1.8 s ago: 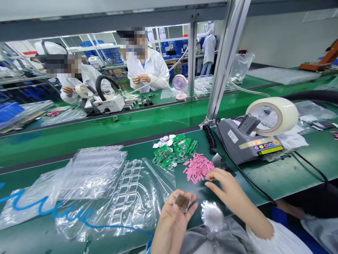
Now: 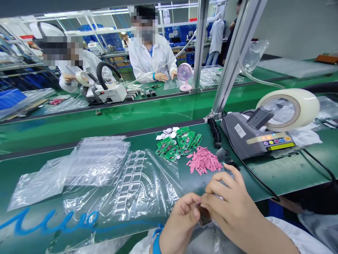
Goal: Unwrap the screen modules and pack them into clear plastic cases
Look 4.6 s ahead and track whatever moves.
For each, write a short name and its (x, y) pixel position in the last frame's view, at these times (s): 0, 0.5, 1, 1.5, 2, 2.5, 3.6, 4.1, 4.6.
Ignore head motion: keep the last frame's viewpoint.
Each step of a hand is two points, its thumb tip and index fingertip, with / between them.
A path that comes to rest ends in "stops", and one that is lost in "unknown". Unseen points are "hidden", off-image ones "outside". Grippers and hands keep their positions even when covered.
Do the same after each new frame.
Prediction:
small dark screen module: (204, 214) (183, 204) (178, 200) (178, 202) (176, 200) (199, 207) (192, 201) (208, 204) (212, 209)
clear plastic case: (205, 217) (183, 205) (178, 201) (178, 203) (177, 201) (199, 208) (192, 202) (208, 204) (212, 211)
pink connector strip: (189, 198) (180, 195) (175, 192) (175, 194) (173, 192) (196, 196) (190, 191) (206, 193) hidden
white tabbed backing sheet: hidden hidden hidden hidden (189, 163) (212, 193) (206, 191) (223, 197) (223, 203)
left hand: (201, 209)/(206, 208) (175, 199)/(187, 195) (170, 194)/(180, 190) (169, 197)/(180, 192) (167, 195)/(177, 189) (189, 197)/(205, 197) (185, 190)/(202, 191) (199, 191)/(214, 191) (206, 193)/(220, 211)
right hand: (209, 196)/(203, 206) (182, 155)/(184, 153) (180, 157)/(181, 153) (176, 156)/(178, 153) (191, 159)/(189, 161) (210, 187)/(205, 182) (215, 195)/(214, 196) (225, 190)/(213, 188) (231, 211)/(220, 205)

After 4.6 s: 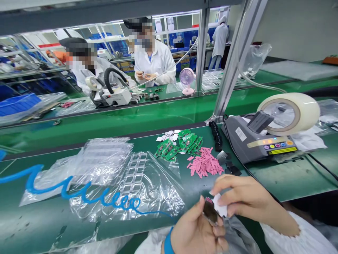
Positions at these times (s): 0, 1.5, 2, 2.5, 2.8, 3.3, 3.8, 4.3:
small dark screen module: (210, 212) hidden hidden (219, 199) (222, 205) (209, 204) (168, 205) (160, 190)
clear plastic case: (210, 213) (222, 230) (223, 207) (219, 201) (222, 205) (209, 204) (168, 205) (159, 191)
pink connector strip: hidden hidden hidden (219, 190) (222, 195) (210, 194) (168, 196) (163, 188)
white tabbed backing sheet: (220, 205) (222, 231) (224, 207) (219, 208) (221, 215) (210, 214) (181, 202) (157, 192)
left hand: (204, 195)/(218, 213) (220, 223)/(232, 231) (222, 216)/(229, 217) (213, 196)/(216, 196) (216, 200)/(218, 202) (204, 200)/(200, 210) (162, 201)/(163, 204) (160, 194)/(160, 189)
right hand: (227, 213)/(216, 206) outside/(213, 223) (231, 219)/(226, 207) (289, 152)/(281, 159) (260, 209)/(260, 213) (212, 202)/(218, 205) (178, 161)/(178, 161) (177, 162)/(174, 157)

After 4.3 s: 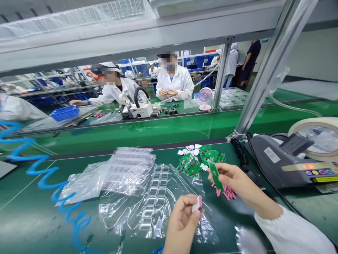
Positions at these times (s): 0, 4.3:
left hand: (200, 209)/(197, 204) (216, 198)/(211, 204)
right hand: (214, 177)/(205, 171) (270, 192)/(270, 186)

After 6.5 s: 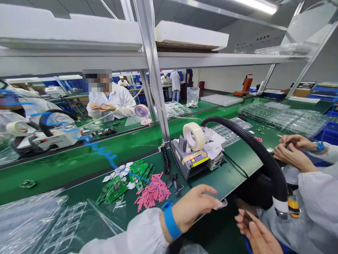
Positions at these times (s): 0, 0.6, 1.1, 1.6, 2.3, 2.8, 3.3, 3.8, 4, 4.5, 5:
small dark screen module: hidden (134, 235) outside outside outside outside (134, 246) (127, 242) (106, 249) outside outside
clear plastic case: (222, 204) (130, 246) outside hidden hidden outside outside outside outside hidden hidden
left hand: (223, 207)/(219, 195) outside/(145, 219) outside outside outside outside outside outside outside outside outside

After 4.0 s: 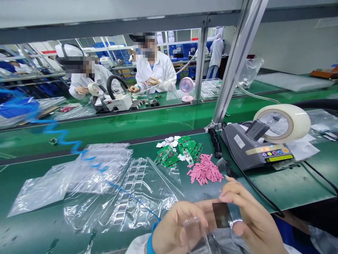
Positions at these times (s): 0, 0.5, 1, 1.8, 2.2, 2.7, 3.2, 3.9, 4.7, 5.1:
small dark screen module: (222, 214) (217, 230) (223, 226) (223, 222) (220, 216) (210, 207) (215, 216) (210, 238) (193, 218) (202, 221)
clear plastic case: (196, 235) hidden hidden hidden (213, 246) (199, 226) (202, 232) (210, 239) (194, 220) (203, 222)
left hand: (192, 248)/(214, 229) outside outside outside outside/(226, 241) (191, 225)/(207, 219) (195, 231)/(212, 225) (206, 250)/(213, 221) (189, 224)/(199, 207) (198, 216)/(209, 208)
right hand: (235, 235)/(219, 203) (231, 233)/(229, 225) (230, 217)/(232, 226) (231, 218)/(232, 227) (233, 224)/(234, 236) (221, 213)/(221, 207) (220, 222)/(218, 206) (216, 247)/(208, 223) (202, 181)/(201, 186) (209, 204)/(207, 214)

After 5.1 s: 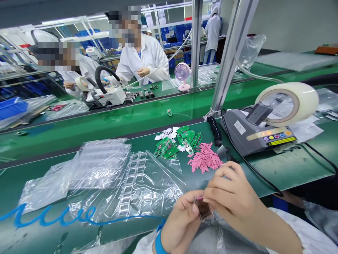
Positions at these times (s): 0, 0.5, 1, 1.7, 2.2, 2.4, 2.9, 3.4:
small dark screen module: (204, 209) (205, 216) (182, 204) (185, 198) (207, 213) (206, 210) (195, 196) (213, 207)
clear plastic case: (204, 210) (206, 218) (182, 205) (185, 200) (207, 213) (206, 211) (195, 197) (213, 208)
pink connector strip: (200, 198) (201, 207) (179, 196) (182, 191) (204, 202) (203, 199) (192, 187) (209, 195)
white tabbed backing sheet: hidden hidden (179, 149) (198, 178) (216, 200) (215, 200) (205, 186) (225, 198)
left hand: (199, 205)/(210, 196) (201, 212)/(211, 212) (174, 199)/(185, 193) (178, 196)/(189, 189) (200, 211)/(211, 201) (199, 207)/(204, 201) (188, 190)/(199, 188) (203, 198)/(219, 196)
right hand: (210, 193)/(209, 203) (201, 202)/(205, 210) (181, 154)/(182, 152) (199, 175)/(198, 173) (214, 191)/(207, 192) (214, 192)/(204, 191) (229, 201)/(227, 208) (234, 193)/(217, 187)

